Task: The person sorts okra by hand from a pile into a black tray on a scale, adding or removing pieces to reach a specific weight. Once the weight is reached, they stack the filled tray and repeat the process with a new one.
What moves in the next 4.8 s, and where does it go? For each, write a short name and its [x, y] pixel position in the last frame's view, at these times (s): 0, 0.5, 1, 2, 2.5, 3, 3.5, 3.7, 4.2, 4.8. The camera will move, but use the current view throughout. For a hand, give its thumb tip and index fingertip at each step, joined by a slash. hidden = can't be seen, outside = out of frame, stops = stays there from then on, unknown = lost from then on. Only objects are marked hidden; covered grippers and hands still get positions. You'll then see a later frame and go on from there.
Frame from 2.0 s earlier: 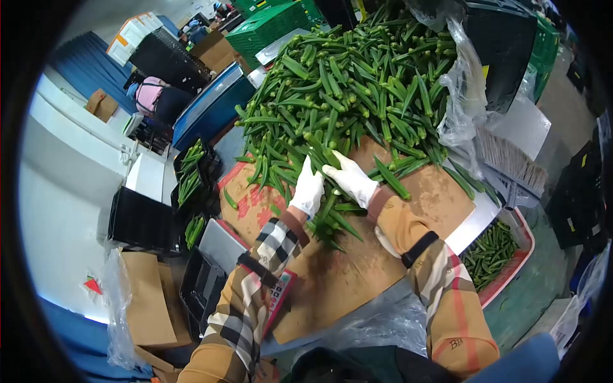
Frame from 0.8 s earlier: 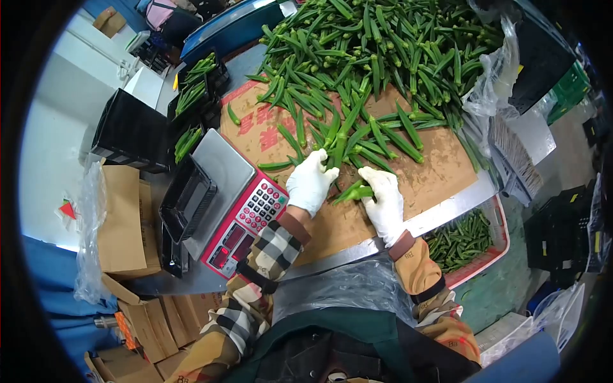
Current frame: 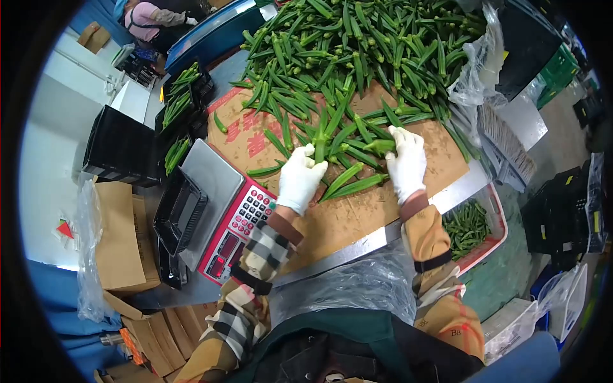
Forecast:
bunch of okra pods: [347, 149] [361, 143] [346, 151] [316, 176] [331, 171] [277, 184] [176, 217] stops
green okra pod: hidden hidden hidden hidden hidden hidden hidden [210, 233] [284, 303] [298, 307]
left hand: [323, 163]/[312, 151] [354, 137]/[343, 125] [346, 132]/[334, 118] [297, 179]/[319, 159] [300, 180]/[306, 171] [247, 198]/[239, 169] [139, 211]/[150, 202] [127, 236]/[132, 221] [165, 277]/[157, 272] [162, 249]/[157, 241]
right hand: [393, 150]/[392, 130] [392, 137]/[400, 120] [361, 148]/[369, 134] [358, 182]/[353, 172] [356, 178]/[355, 160] [261, 197]/[261, 186] [171, 227]/[172, 211] [273, 215]/[270, 205] [275, 291]/[256, 279] [284, 289]/[285, 284]

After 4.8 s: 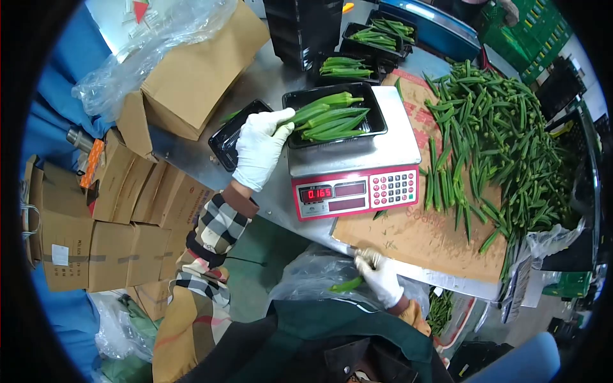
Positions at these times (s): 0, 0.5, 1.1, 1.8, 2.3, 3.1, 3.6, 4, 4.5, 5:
black plastic tray: [334, 115] [334, 115] [334, 115] [344, 112] [352, 62] stops
black plastic tray: [233, 137] [233, 137] [233, 137] [233, 137] [233, 137] [306, 133] [375, 135] [377, 122] stops
bunch of okra pods: [327, 118] [335, 117] [332, 117] [342, 114] [350, 59] stops
green okra pod: [347, 284] [366, 177] [333, 134] hidden hidden hidden hidden hidden hidden hidden
left hand: [288, 127]/[290, 115] [313, 109]/[316, 95] [236, 139]/[236, 128] [310, 109]/[308, 114] [315, 56]/[299, 46] [246, 118]/[239, 130] [388, 148]/[391, 132] [476, 149]/[467, 150] [458, 151]/[461, 151] [454, 170]/[463, 174]
right hand: [355, 263]/[355, 258] [379, 196]/[378, 166] [394, 225]/[393, 210] [395, 224]/[395, 217] [395, 223]/[397, 217] [394, 225]/[393, 220] [472, 238]/[479, 233] [487, 230]/[498, 223] [478, 219]/[484, 216] [457, 214]/[465, 208]

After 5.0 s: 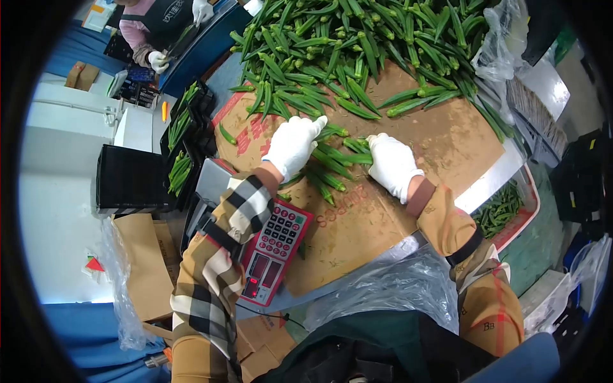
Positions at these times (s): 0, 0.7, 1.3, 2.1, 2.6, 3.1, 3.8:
bunch of okra pods: [330, 159] [309, 159] [314, 179] [370, 177] [343, 214] [345, 215] [190, 261]
left hand: [310, 141]/[323, 129] [286, 149]/[298, 135] [303, 198]/[308, 191] [325, 184]/[337, 168] [321, 220]/[340, 200] [347, 224]/[344, 199] [163, 252]/[180, 240]
right hand: [370, 161]/[371, 144] [330, 145]/[324, 124] [329, 154]/[328, 145] [393, 178]/[376, 163] [367, 225]/[349, 202] [351, 232]/[351, 197] [185, 265]/[183, 251]

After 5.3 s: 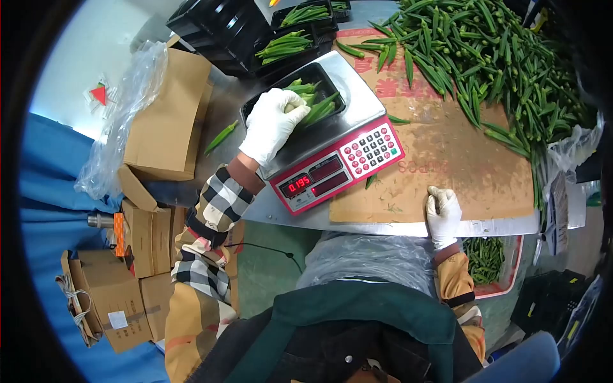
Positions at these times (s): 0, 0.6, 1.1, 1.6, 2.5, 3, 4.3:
black plastic tray: [295, 108] [295, 108] [295, 108] [295, 108] [287, 38] [286, 37] [291, 33]
bunch of okra pods: [306, 102] [306, 102] [306, 102] [306, 102] [285, 32] [285, 30] [290, 29]
long green okra pod: hidden hidden [389, 177] [426, 168] [433, 169] [432, 168] [429, 165]
left hand: [307, 112]/[299, 106] [300, 80]/[298, 76] [362, 149]/[371, 146] [244, 112]/[227, 99] [249, 48]/[256, 58] [272, 43]/[276, 51] [192, 88]/[187, 84]
right hand: [433, 197]/[432, 190] [433, 197]/[432, 191] [432, 187]/[402, 176] [429, 186]/[423, 182] [433, 189]/[442, 174] [432, 188]/[442, 175] [431, 183]/[438, 172]

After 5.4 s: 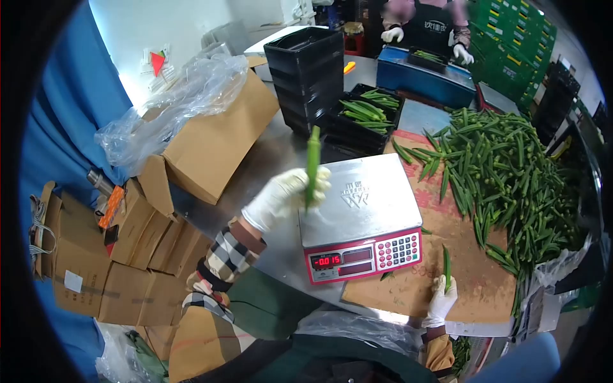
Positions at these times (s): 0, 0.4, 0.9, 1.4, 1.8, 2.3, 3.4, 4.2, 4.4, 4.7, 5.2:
stack of empty black trays: [306, 79] [306, 79] [309, 78] [305, 80] [309, 77] [307, 78] [269, 114] [250, 167] [246, 166] [233, 161] [254, 173]
long green okra pod: [446, 268] [432, 239] [426, 270] [427, 269] [426, 269] [429, 270] [309, 111] [432, 226] [449, 259] [453, 270] [454, 257]
green okra pod: [312, 166] [421, 267] [418, 278] [418, 279] [417, 278] [420, 282] [299, 126] [431, 238] [439, 256] [447, 274] [450, 259]
left hand: [309, 174]/[324, 175] [408, 280]/[423, 263] [314, 66]/[297, 52] [305, 74]/[289, 65] [302, 74]/[293, 53] [304, 55]/[269, 47] [226, 113]/[225, 110] [224, 154]/[224, 135] [217, 137]/[208, 151] [187, 117]/[191, 125] [349, 217]/[346, 214]
right hand: [443, 277]/[438, 278] [430, 260]/[419, 254] [423, 287]/[431, 278] [423, 287]/[431, 278] [423, 288]/[432, 278] [429, 285]/[428, 282] [304, 113]/[298, 124] [434, 255]/[442, 239] [451, 281]/[460, 268] [452, 289]/[459, 280] [456, 276]/[464, 264]

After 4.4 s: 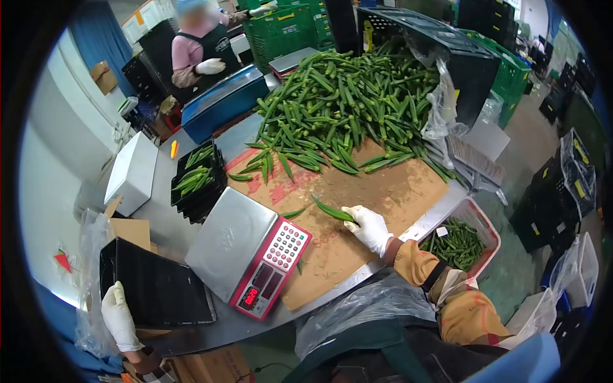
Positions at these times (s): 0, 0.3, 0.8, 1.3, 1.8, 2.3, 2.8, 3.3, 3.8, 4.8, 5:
black plastic tray: hidden hidden [206, 237] [221, 237] stops
long green okra pod: [332, 211] [350, 212] [337, 205] [344, 201] [344, 201] hidden hidden hidden hidden hidden hidden
green okra pod: [312, 220] [347, 220] [335, 209] [351, 218] [351, 218] [351, 218] hidden hidden hidden hidden hidden
bunch of okra pods: hidden hidden hidden [347, 99] [340, 112] [343, 184] [355, 207] [345, 207] [352, 208] stops
curved okra pod: hidden hidden hidden hidden hidden hidden hidden hidden [368, 250] [390, 232] [387, 236]
left hand: [116, 283]/[121, 295] [100, 285]/[106, 288] [202, 265]/[200, 265] [288, 118]/[285, 111] [337, 120]/[319, 110] [333, 193]/[328, 169] [328, 233]/[330, 207] [342, 270]/[333, 251] [341, 272]/[338, 256] stops
right hand: [346, 224]/[343, 209] [359, 226]/[359, 214] [347, 216]/[347, 202] [365, 102]/[372, 87] [350, 108]/[359, 88] [359, 185]/[352, 160] [382, 208]/[367, 179] [371, 221]/[363, 207] [376, 241]/[368, 233] [394, 231]/[380, 231] [396, 230]/[382, 230]

